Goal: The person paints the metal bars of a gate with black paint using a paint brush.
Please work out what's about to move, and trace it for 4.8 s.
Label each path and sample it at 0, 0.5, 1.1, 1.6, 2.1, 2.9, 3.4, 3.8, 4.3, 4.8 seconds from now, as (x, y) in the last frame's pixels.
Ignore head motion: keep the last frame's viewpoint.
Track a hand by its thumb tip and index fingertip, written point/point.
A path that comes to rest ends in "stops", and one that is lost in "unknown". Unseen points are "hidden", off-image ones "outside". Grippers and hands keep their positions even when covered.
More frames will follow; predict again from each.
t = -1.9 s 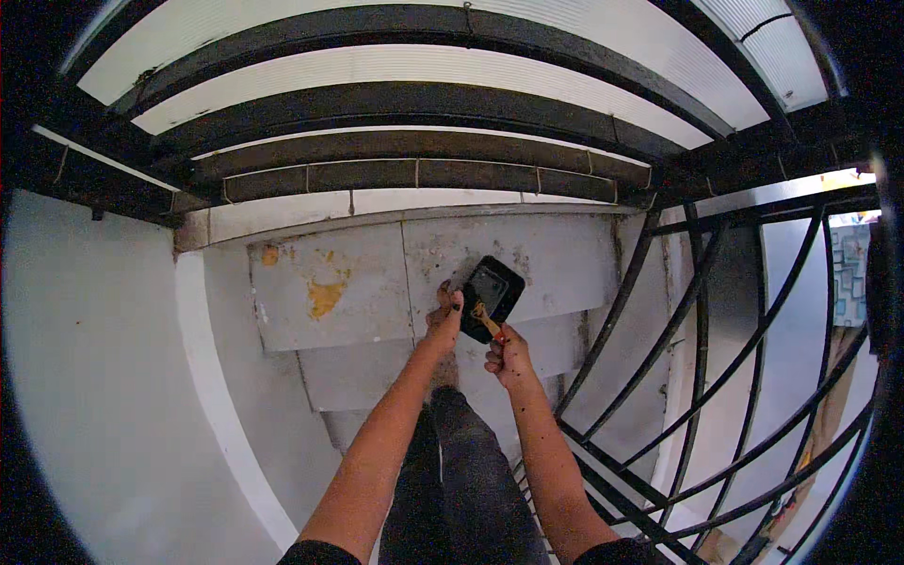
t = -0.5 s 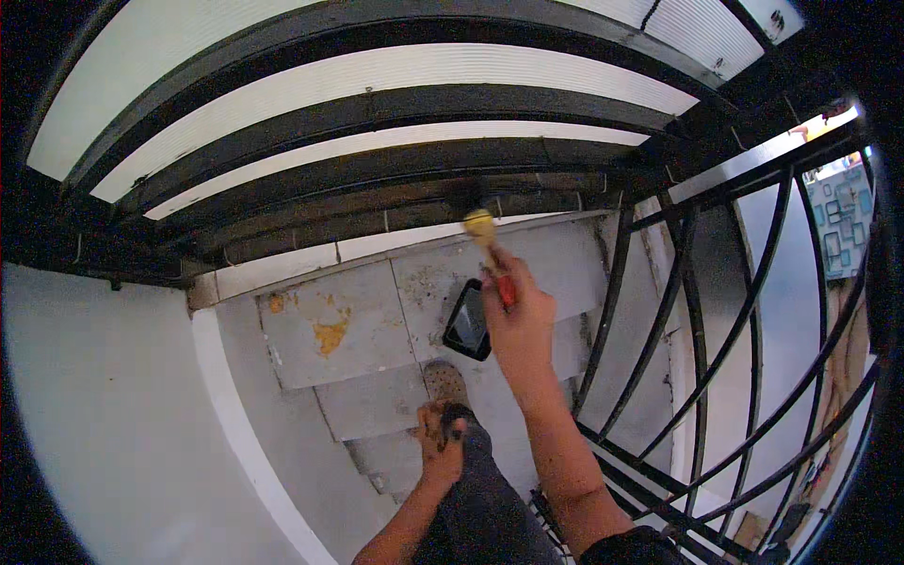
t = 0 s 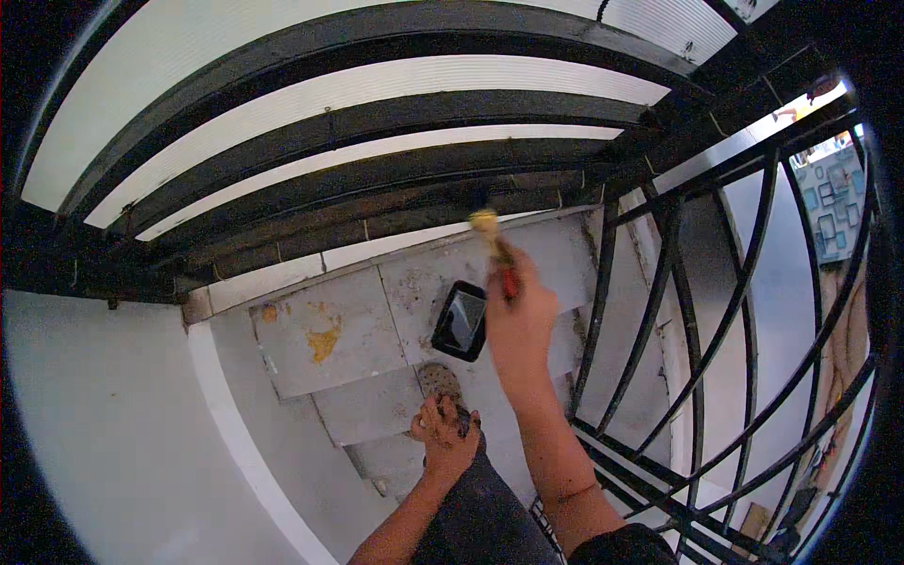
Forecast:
paint brush with wooden, red-tipped handle: (490, 239) (529, 229) (569, 224) (589, 218) (608, 213) (585, 222) (507, 234) (444, 243) (429, 238) (331, 267)
left hand: (475, 419)/(449, 398) (476, 416)/(452, 396) (479, 416)/(456, 395) (477, 417)/(455, 397) (477, 414)/(458, 397) (474, 413)/(456, 397) (473, 408)/(456, 394) (466, 406)/(445, 393) (461, 406)/(443, 393) (447, 409)/(425, 396)
right hand: (485, 275)/(495, 246) (540, 261)/(549, 232) (593, 245)/(598, 230) (605, 237)/(611, 223) (599, 251)/(608, 226) (578, 248)/(595, 227) (508, 267)/(521, 243) (440, 276)/(454, 253) (422, 267)/(442, 246) (343, 294)/(360, 280)

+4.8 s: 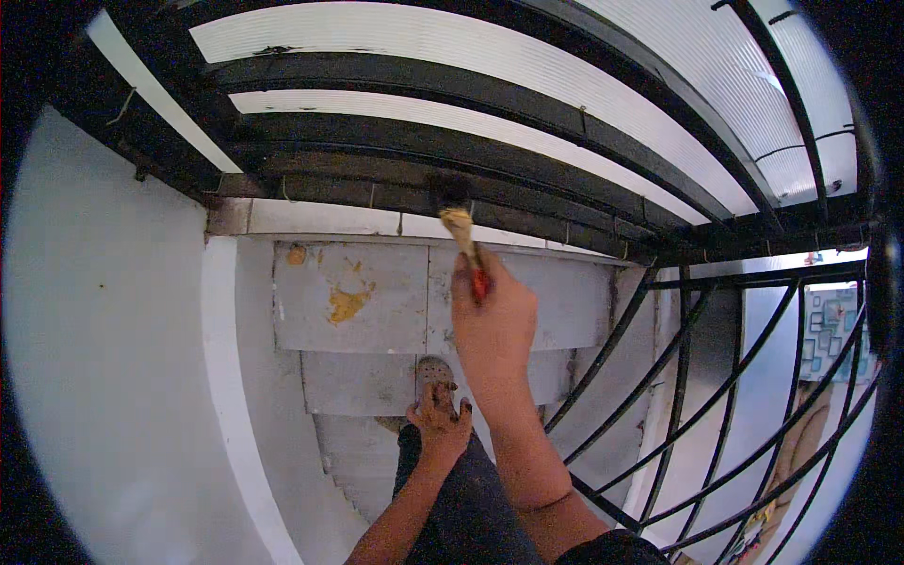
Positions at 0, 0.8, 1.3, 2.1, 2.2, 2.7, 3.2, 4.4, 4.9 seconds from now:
paint brush with wooden, red-tipped handle: (462, 236) (436, 211) (348, 215) (325, 198) (305, 199) (304, 206) (278, 201) (286, 207) (252, 222)
left hand: (465, 407)/(447, 389) (336, 355)/(324, 347) (285, 372)/(271, 348) (290, 397)/(281, 371) stops
right hand: (471, 267)/(484, 259) (425, 236)/(442, 227) (356, 238)/(375, 222) (324, 227)/(346, 203) (313, 229)/(333, 202) (292, 233)/(318, 234) (272, 228)/(296, 225) (290, 242)/(306, 237) (278, 270)/(278, 265)

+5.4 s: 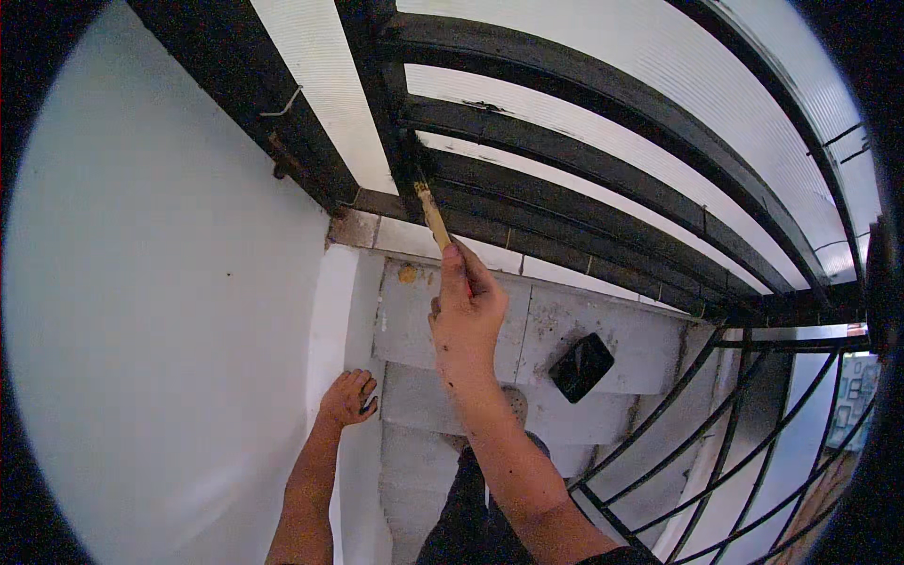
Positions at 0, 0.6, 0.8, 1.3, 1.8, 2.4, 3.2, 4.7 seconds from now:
paint brush with wooden, red-tipped handle: (431, 213) (440, 239) (464, 314) (462, 266) (459, 258) (531, 279) (544, 291) (647, 322)
right hand: (444, 246)/(439, 239) (448, 283)/(460, 257) (463, 340)/(475, 318) (451, 293)/(467, 279) (454, 284)/(465, 278) (499, 293)/(508, 288) (554, 316)/(560, 314) (631, 337)/(634, 336)

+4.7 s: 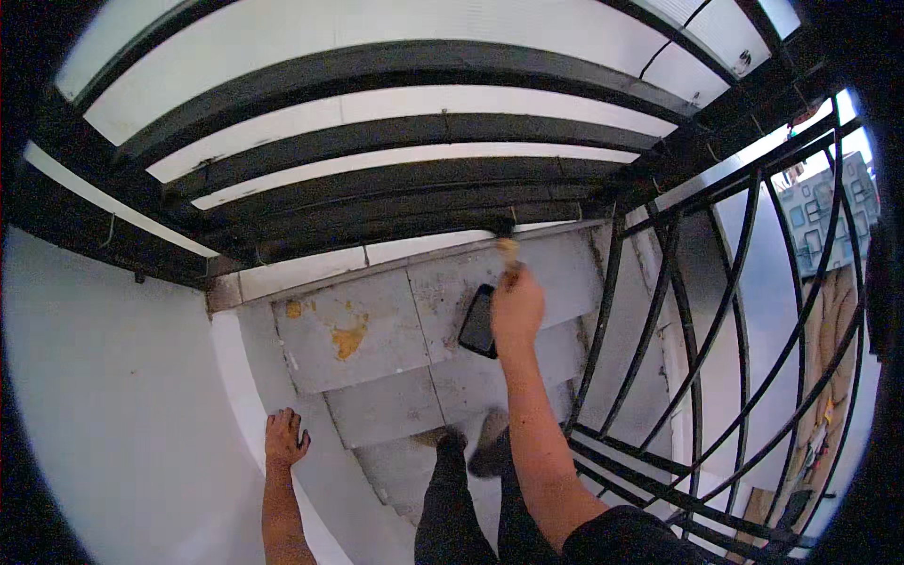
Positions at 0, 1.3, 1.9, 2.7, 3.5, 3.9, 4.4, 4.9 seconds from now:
paint brush with wooden, red-tipped handle: (508, 253) (523, 245) (503, 244) (561, 234) (575, 235) (587, 238) (597, 233) (594, 229)
left hand: (305, 434)/(298, 421) (423, 457)/(418, 444) (487, 484)/(475, 472) (492, 482)/(484, 469) stops
right hand: (496, 275)/(503, 272) (508, 264)/(515, 260) (496, 264)/(504, 265) (565, 246)/(569, 243) (588, 249)/(593, 245) (595, 248)/(601, 255) (603, 233)/(614, 249) (601, 228)/(613, 243)

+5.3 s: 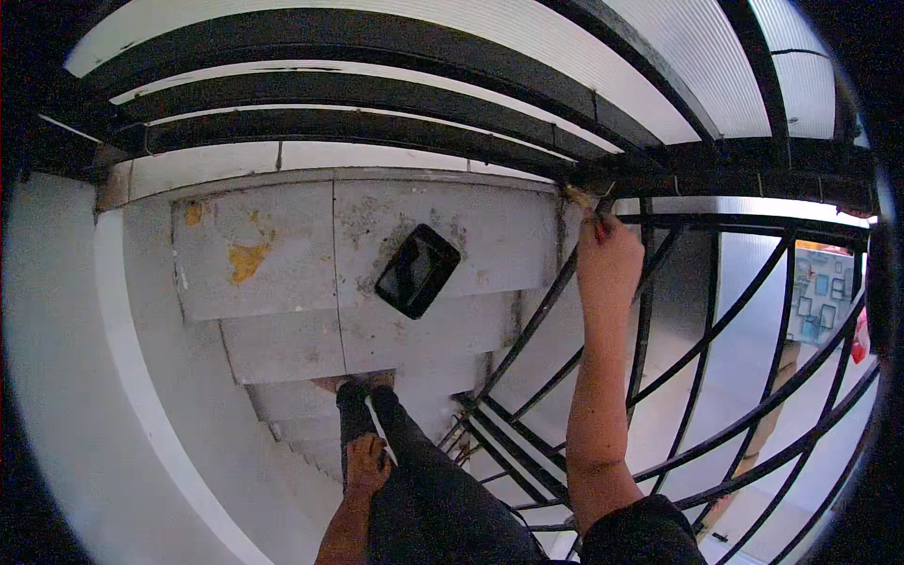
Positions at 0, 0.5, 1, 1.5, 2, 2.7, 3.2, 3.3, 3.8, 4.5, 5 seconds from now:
paint brush with wooden, red-tipped handle: (582, 202) (587, 197) (501, 225) (556, 263) (556, 250) (575, 199) (577, 204) (583, 202) (619, 194) (745, 224) (676, 204)
left hand: (386, 458)/(382, 443) (387, 458)/(381, 441) (382, 455)/(375, 439) (373, 445)/(367, 432) (441, 397)/(416, 371) (474, 337)/(431, 291) (500, 294)/(469, 262) (504, 293)/(478, 264) (496, 289)/(490, 261) (517, 267)/(493, 244) (524, 261)/(500, 231)
right hand: (590, 214)/(598, 223) (588, 212)/(597, 211) (522, 260)/(527, 242) (567, 298)/(553, 288) (561, 281)/(548, 266) (567, 204)/(547, 209) (569, 213)/(553, 217) (576, 213)/(561, 218) (609, 210)/(590, 218) (737, 244)/(712, 236) (672, 212)/(649, 217)

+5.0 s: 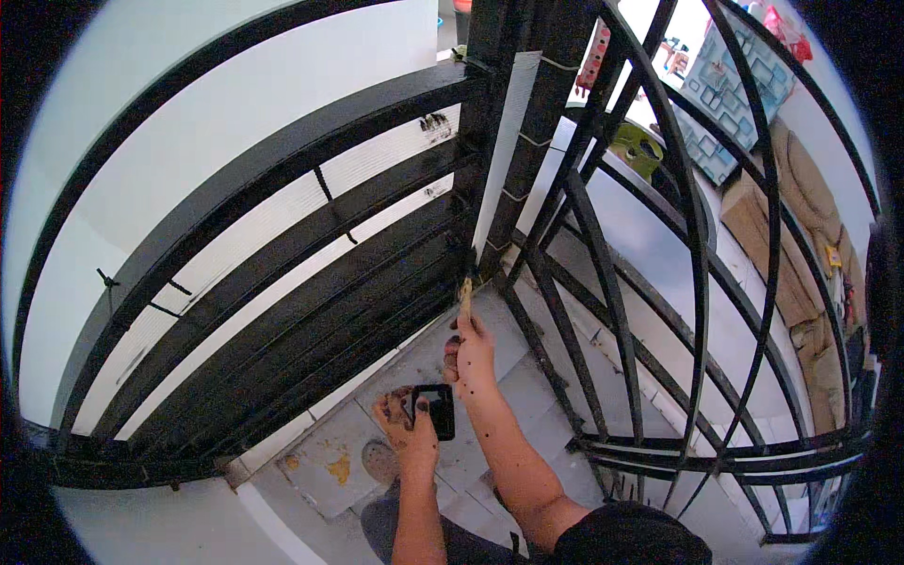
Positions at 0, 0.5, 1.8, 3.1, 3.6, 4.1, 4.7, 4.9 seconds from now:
paint brush with wooden, red-tipped handle: (466, 297) (501, 182) (496, 221) (446, 327) (457, 341) (464, 342) (489, 298) (480, 302)
left hand: (420, 400)/(405, 393) (415, 394)/(402, 385) (398, 404)/(396, 397) (412, 416)/(402, 412) (401, 421)/(395, 416) (413, 415)/(406, 409) (421, 411)/(409, 407) (421, 410)/(408, 406)
right hand: (464, 307)/(458, 323) (493, 216)/(480, 228) (489, 251)/(497, 245) (443, 343)/(437, 348) (450, 350)/(442, 357) (471, 353)/(477, 338) (496, 314)/(497, 310) (490, 311)/(492, 310)

